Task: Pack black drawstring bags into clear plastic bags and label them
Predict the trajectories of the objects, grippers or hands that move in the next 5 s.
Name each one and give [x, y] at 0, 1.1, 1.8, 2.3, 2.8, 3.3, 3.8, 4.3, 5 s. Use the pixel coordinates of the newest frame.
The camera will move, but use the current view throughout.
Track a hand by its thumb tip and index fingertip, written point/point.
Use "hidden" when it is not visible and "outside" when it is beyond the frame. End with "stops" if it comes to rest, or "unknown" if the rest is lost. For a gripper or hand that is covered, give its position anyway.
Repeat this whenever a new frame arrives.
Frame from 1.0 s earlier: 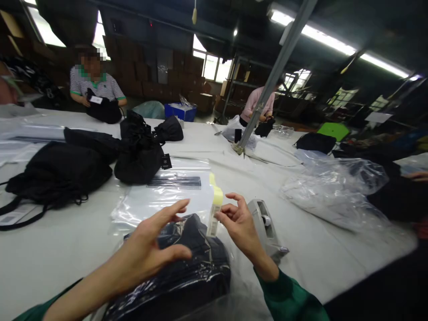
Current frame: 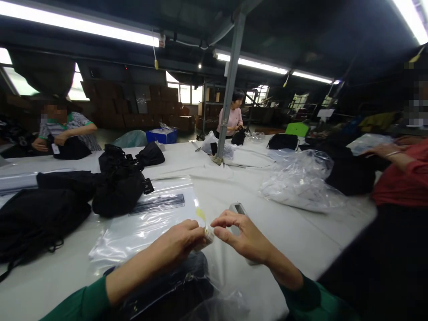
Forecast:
black bag packed in clear plastic: [167, 290] [167, 290] [167, 290] [155, 304] [164, 320] outside outside stops
white barcode label: [209, 235] [216, 223] [211, 221] [160, 229] [156, 251] [156, 250] [142, 251] [144, 264] [142, 263]
yellow label backing strip: [201, 217] [216, 242] [212, 213] stops
left hand: [200, 238]/[201, 249] [219, 214]/[210, 223] [182, 204]/[185, 205] [121, 269]/[139, 254] [124, 308]/[141, 280] [137, 292]/[153, 267] [124, 314]/[144, 271] [125, 313]/[145, 273] [128, 300]/[147, 266]
right hand: [214, 229]/[210, 228] [228, 219]/[226, 222] [218, 216]/[216, 221] [166, 223]/[168, 229] [161, 244]/[163, 249] [160, 245]/[162, 250] [144, 244]/[154, 251] [147, 258]/[153, 261] [149, 259]/[147, 255]

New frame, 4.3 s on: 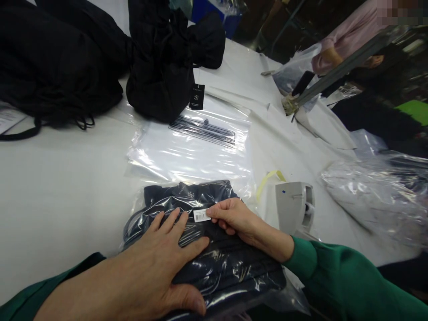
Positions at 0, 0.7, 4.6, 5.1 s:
black drawstring bag: [160, 82] [160, 82] outside [191, 295]
left hand: [202, 305]/[209, 236] [205, 289]/[209, 225] outside outside
right hand: [205, 211]/[213, 219] [213, 220]/[206, 209] [208, 310]/[207, 229] [246, 280]/[231, 242]

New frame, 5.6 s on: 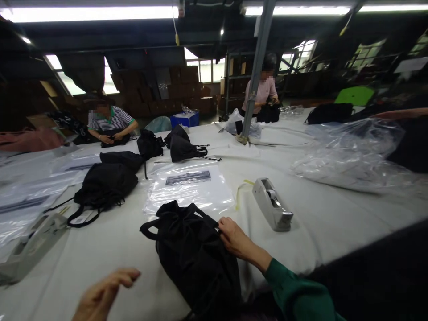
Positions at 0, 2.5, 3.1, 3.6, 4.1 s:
black drawstring bag: [197, 259] [191, 251] [199, 263] [197, 261] [195, 257]
left hand: [110, 260]/[120, 262] [172, 221]/[169, 226] [173, 226]/[167, 216] [168, 223]/[175, 211] [182, 215]/[183, 218]

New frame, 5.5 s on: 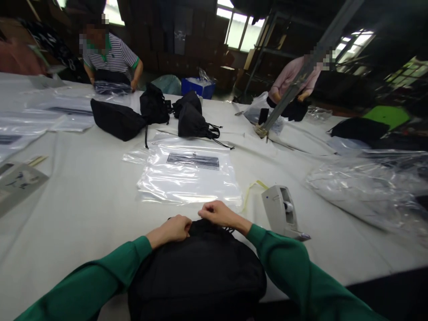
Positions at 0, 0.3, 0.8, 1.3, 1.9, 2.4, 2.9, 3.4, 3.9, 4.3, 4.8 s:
black drawstring bag: [199, 272] [208, 255] outside [209, 294] [205, 300] [197, 297] [205, 229] stops
left hand: [185, 234]/[185, 233] [186, 234]/[184, 233] [189, 227]/[183, 228] [197, 233]/[187, 236] [200, 224]/[187, 232] [200, 224]/[190, 232] [191, 195]/[189, 182] [186, 181]/[182, 179] [185, 181]/[186, 184] [185, 176]/[181, 180] [190, 180]/[186, 177]
right hand: [201, 216]/[206, 221] [201, 227]/[212, 235] [202, 224]/[211, 232] [204, 230]/[210, 236] [251, 210]/[248, 210] [205, 226]/[204, 227] [210, 186]/[210, 187] [212, 173]/[211, 179] [213, 174]/[214, 169] unknown

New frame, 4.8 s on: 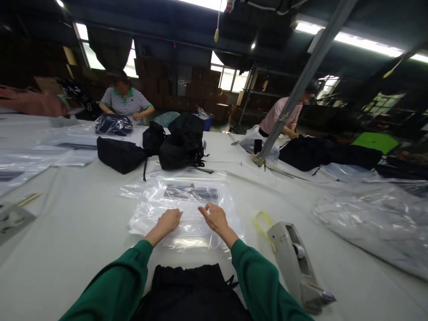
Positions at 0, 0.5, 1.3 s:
left hand: [184, 218]/[180, 213] [150, 217]/[151, 219] [147, 249]/[146, 246]
right hand: [200, 209]/[203, 210] [236, 214]/[233, 217] [233, 230]/[237, 233]

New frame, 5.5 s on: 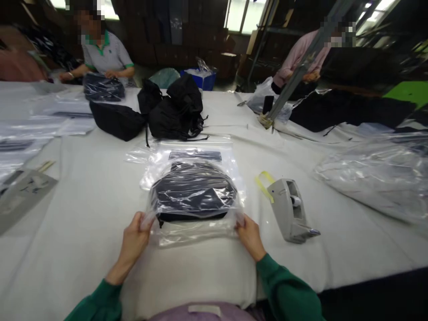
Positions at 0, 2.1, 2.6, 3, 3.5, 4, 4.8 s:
black drawstring bag: [194, 193] [195, 232] [195, 232] [195, 232] [193, 219] [196, 208] [196, 207]
clear plastic bag: [194, 203] [198, 226] [185, 245] [194, 259] [193, 252] [193, 238] [194, 237]
right hand: [240, 228]/[235, 230] outside/[303, 306] outside outside/[308, 297] [213, 265]/[202, 261] [227, 260]/[215, 251] [248, 302]/[233, 294]

